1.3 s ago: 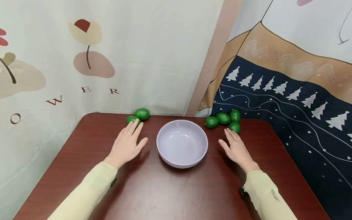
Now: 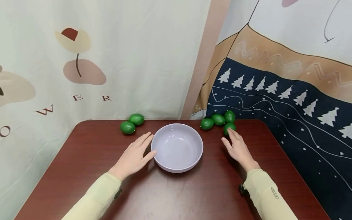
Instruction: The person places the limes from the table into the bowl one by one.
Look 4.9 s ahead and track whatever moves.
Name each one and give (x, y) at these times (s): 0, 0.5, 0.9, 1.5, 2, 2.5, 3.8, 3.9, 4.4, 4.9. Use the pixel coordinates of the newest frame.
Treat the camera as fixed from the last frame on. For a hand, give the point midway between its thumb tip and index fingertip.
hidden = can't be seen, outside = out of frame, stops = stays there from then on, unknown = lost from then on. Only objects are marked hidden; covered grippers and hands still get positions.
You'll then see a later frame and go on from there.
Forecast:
green lime: (230, 130) (230, 130) (230, 130) (230, 130) (229, 128) (227, 130) (228, 131) (227, 131) (225, 130) (221, 129)
right hand: (221, 134) (223, 132) (225, 131) (227, 129) (226, 128) (223, 129) (224, 129) (224, 129) (221, 128) (218, 128)

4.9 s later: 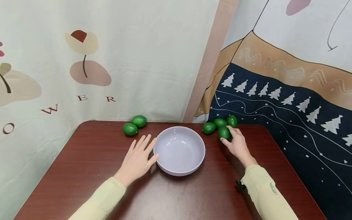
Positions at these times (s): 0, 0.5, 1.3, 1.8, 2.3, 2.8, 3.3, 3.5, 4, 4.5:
green lime: (224, 133) (219, 133) (213, 134) (209, 135) (205, 135) (201, 137) (197, 138) (195, 139) (189, 141) (182, 145)
right hand: (220, 132) (215, 132) (209, 133) (204, 134) (200, 135) (197, 136) (191, 138) (189, 139) (184, 141) (177, 145)

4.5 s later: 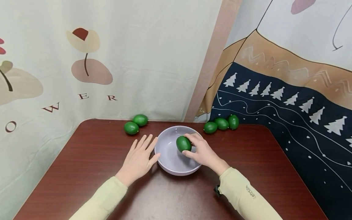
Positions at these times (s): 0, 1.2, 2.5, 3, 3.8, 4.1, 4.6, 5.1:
green lime: (184, 145) (174, 153) (171, 159) (171, 162) stops
right hand: (178, 145) (167, 152) (165, 157) (167, 155) (178, 149) (185, 144) (198, 135) (204, 130)

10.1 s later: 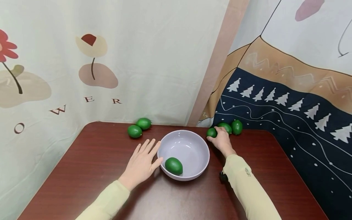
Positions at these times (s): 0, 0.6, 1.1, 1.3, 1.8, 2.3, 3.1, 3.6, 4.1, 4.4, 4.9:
green lime: (212, 133) (213, 136) (214, 139) (214, 140) (214, 143) (214, 144) (216, 141) (216, 136) (211, 133) (208, 132) (201, 132)
right hand: (207, 132) (208, 135) (208, 138) (208, 139) (209, 141) (210, 143) (211, 138) (211, 134) (207, 131) (203, 131) (195, 130)

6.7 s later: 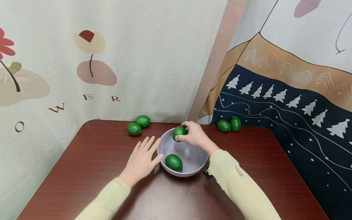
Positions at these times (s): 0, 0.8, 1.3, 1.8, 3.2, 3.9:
green lime: (180, 134) (174, 139) (171, 142) (170, 144) (168, 146) (169, 149)
right hand: (173, 132) (167, 137) (164, 140) (163, 142) (162, 146) (162, 144)

